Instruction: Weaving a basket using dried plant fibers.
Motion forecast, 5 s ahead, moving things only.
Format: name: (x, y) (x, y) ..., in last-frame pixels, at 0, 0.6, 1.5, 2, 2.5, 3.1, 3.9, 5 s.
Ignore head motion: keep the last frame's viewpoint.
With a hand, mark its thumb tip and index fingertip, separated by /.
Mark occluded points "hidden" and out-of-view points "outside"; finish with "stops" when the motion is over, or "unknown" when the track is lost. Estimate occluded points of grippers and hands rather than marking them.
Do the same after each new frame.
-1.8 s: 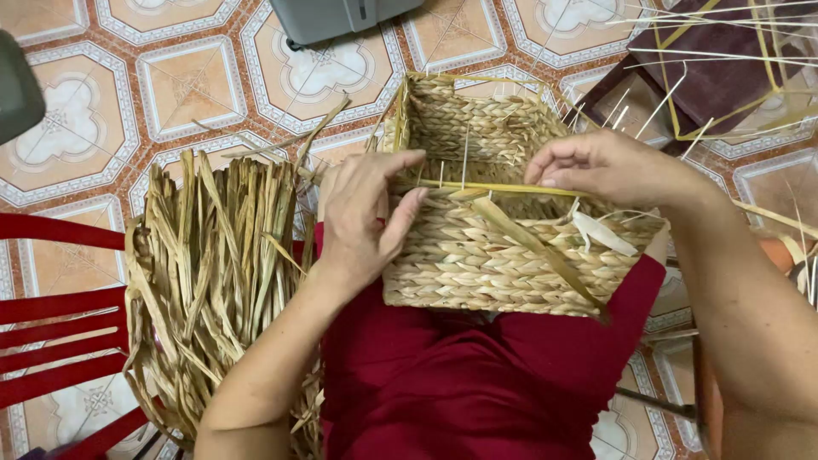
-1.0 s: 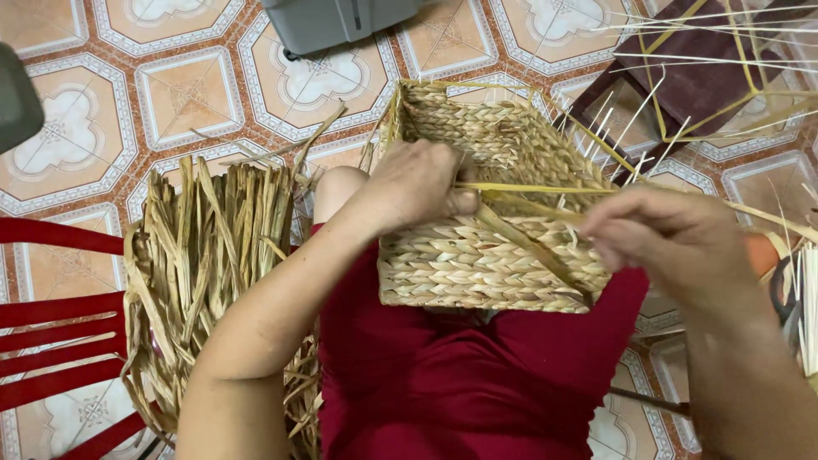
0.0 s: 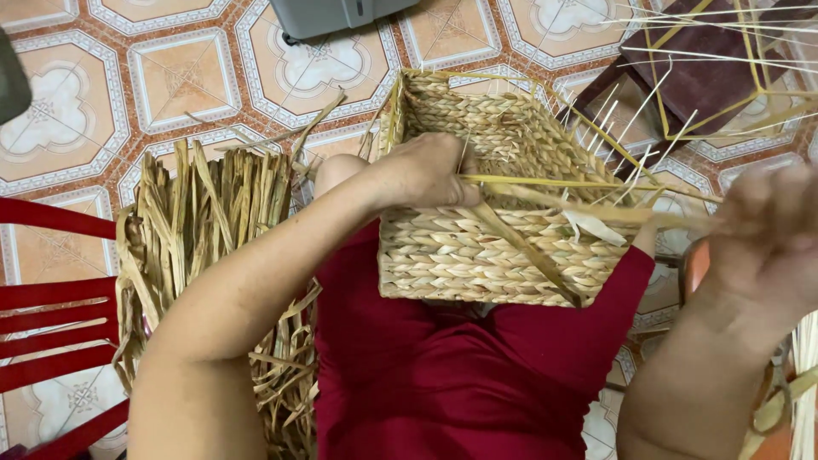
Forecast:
long thin pale fiber strand: (559, 201) (497, 215) (501, 203) (496, 206) (495, 209) (497, 204) (476, 195) (379, 121)
left hand: (474, 203)/(458, 189) (460, 198)/(458, 187) (460, 152)/(472, 164) (470, 203)/(464, 193) (467, 200)/(453, 196) (466, 198)/(453, 193) (455, 112)/(474, 152) (289, 38)/(282, 20)

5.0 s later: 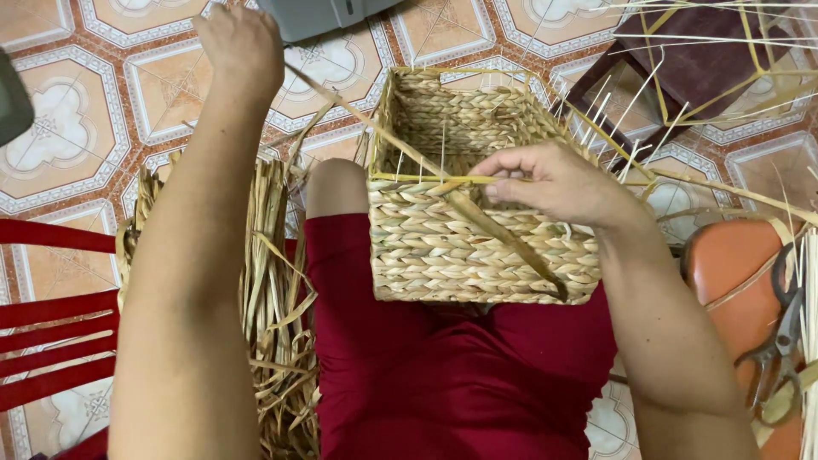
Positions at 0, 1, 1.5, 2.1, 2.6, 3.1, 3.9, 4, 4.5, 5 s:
woven rectangular basket: (486, 192) (486, 189) (485, 187) (497, 206) (472, 211) (482, 194) (474, 196) (475, 199) stops
long thin pale fiber strand: (364, 119) hidden hidden (363, 150) stops
tan fiber strand with dark tip: (511, 240) (470, 188) (456, 176) (434, 131) (486, 128) (478, 190) (476, 199) (477, 202) (426, 225) (392, 223)
left hand: (267, 40)/(260, 22) (416, 162)/(421, 158) (418, 165)/(425, 161) (368, 191)/(370, 181) (406, 216)/(429, 188) (421, 216)/(438, 180) (440, 197)/(430, 189) (445, 196)/(431, 190) (397, 238)/(400, 233) (435, 205)/(443, 189)
right hand: (486, 190)/(472, 184) (481, 200)/(495, 191) (466, 180)/(464, 168) (423, 112)/(410, 84) (484, 20)/(472, 15) (458, 156)/(450, 152) (446, 177)/(427, 174) (446, 175)/(423, 169) (448, 158)/(439, 166) (454, 205)/(451, 186)

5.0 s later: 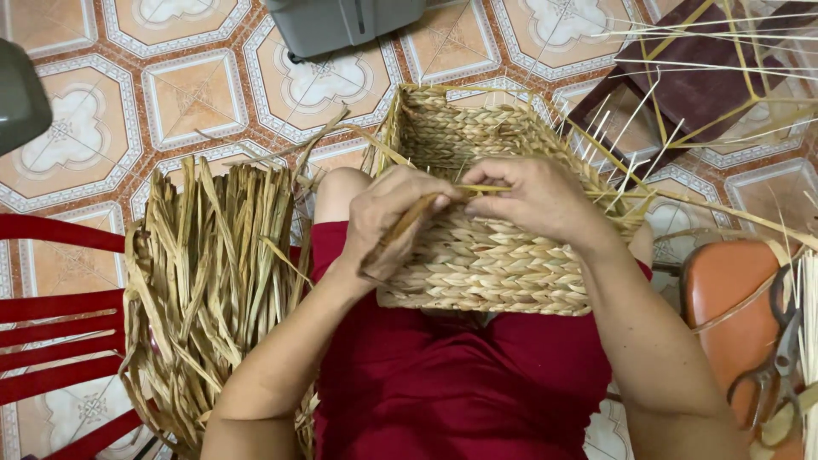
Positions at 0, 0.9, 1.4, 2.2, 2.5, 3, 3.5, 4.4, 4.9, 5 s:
tan fiber strand with dark tip: (406, 224) (550, 181) (469, 215) (439, 196) (438, 206) (457, 209) (437, 196) (411, 165) (409, 172) (405, 172)
left hand: (449, 207)/(457, 192) (436, 204)/(423, 165) (440, 203)/(433, 183) (428, 183)/(443, 181) (439, 188)/(451, 187) (428, 184)/(441, 187) (430, 192)/(436, 192) (382, 133)/(368, 117) (406, 175)/(430, 177) (395, 170)/(425, 176)
right hand: (465, 211)/(463, 193) (602, 167)/(596, 154) (448, 201)/(461, 198) (443, 232)/(437, 196) (452, 234)/(447, 206) (442, 223)/(452, 187) (440, 206)/(450, 176) (458, 176)/(447, 179) (456, 160)/(456, 170) (454, 160)/(456, 171)

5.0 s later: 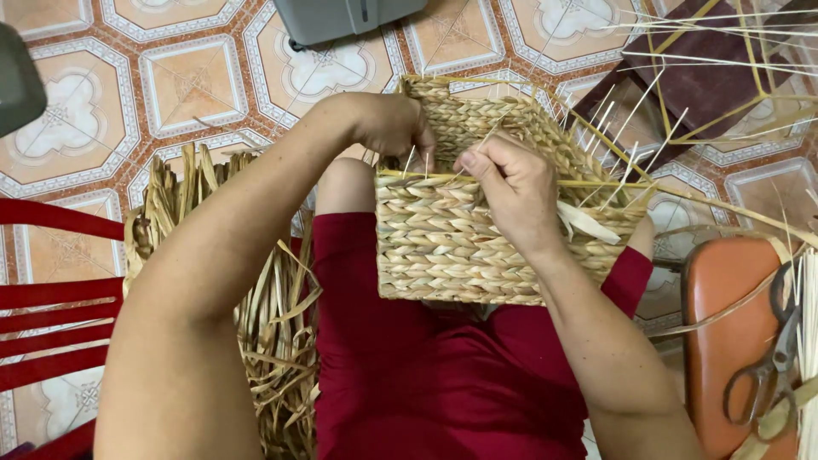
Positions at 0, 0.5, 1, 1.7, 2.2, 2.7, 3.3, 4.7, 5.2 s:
woven rectangular basket: (496, 195) (495, 195) (461, 198) (499, 196) (504, 194) (494, 192) (494, 192) (489, 188) (494, 181)
tan fiber strand with dark tip: (412, 164) (425, 150) (323, 108) hidden hidden hidden hidden hidden hidden
large metal scissors: (777, 358) (777, 358) (777, 358) (759, 338) (746, 324) (479, 239) (445, 209) (501, 164) (445, 250)
broad greenish fiber strip: (786, 409) (786, 409) outside hidden hidden hidden hidden hidden hidden
left hand: (402, 162)/(431, 168) (398, 131)/(409, 129) (268, 123)/(266, 101) (394, 182)/(388, 173) (392, 175)/(385, 175) (356, 161)/(354, 169) (344, 141)/(344, 133) (417, 92)/(414, 91) (402, 170)/(417, 144)
right hand: (465, 152)/(466, 164) (488, 142)/(476, 150) (808, 368)/outside (753, 371)/(768, 363) (728, 348)/(750, 331) (510, 283)/(513, 225) (474, 253)/(464, 195) (522, 201)/(512, 166) (459, 276)/(455, 204)

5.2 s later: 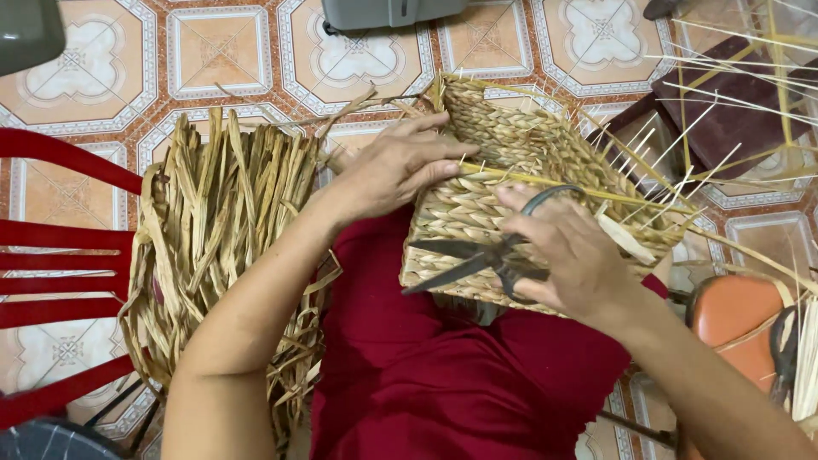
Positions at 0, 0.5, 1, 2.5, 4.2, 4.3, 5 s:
woven rectangular basket: (534, 198) (534, 199) (538, 202) (535, 216) (526, 211) stops
large metal scissors: (493, 256) (455, 240) (446, 227) (527, 294) hidden hidden hidden
left hand: (456, 173)/(471, 150) (467, 182)/(451, 165) (466, 176)/(449, 175) (457, 180)/(452, 181) (276, 236)/(282, 235) (287, 229)/(301, 237) (259, 225)/(238, 220)
right hand: (495, 283)/(510, 213) (480, 271)/(471, 212) (465, 267)/(459, 205) (523, 341)/(551, 290) (691, 333)/(690, 315) (669, 337)/(673, 321) (578, 326)/(580, 310)

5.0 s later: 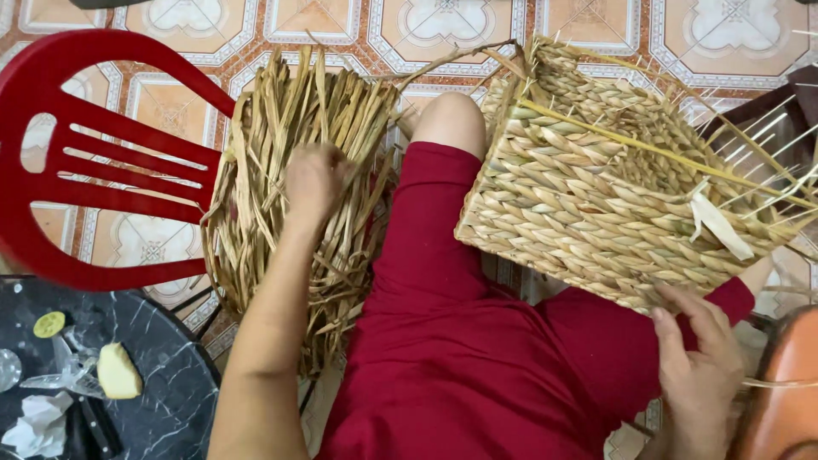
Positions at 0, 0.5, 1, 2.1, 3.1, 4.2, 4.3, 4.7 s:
woven rectangular basket: (613, 179) (613, 179) (613, 179) (610, 184) (615, 186) (607, 189) (599, 188) (605, 186)
wide golden fiber strand: hidden hidden hidden hidden (776, 283) (816, 310) (813, 310) (785, 287)
left hand: (344, 164)/(327, 155) (357, 174)/(346, 172) (364, 219)/(377, 211) (626, 221)/(653, 205) (664, 259)/(694, 223) (678, 235)/(737, 214) (690, 236)/(720, 224) (669, 230)/(690, 213)
right hand: (661, 314)/(668, 297) (594, 291)/(594, 271) (446, 220)/(455, 174) outside (767, 297)/(801, 289) outside outside (797, 313)/outside

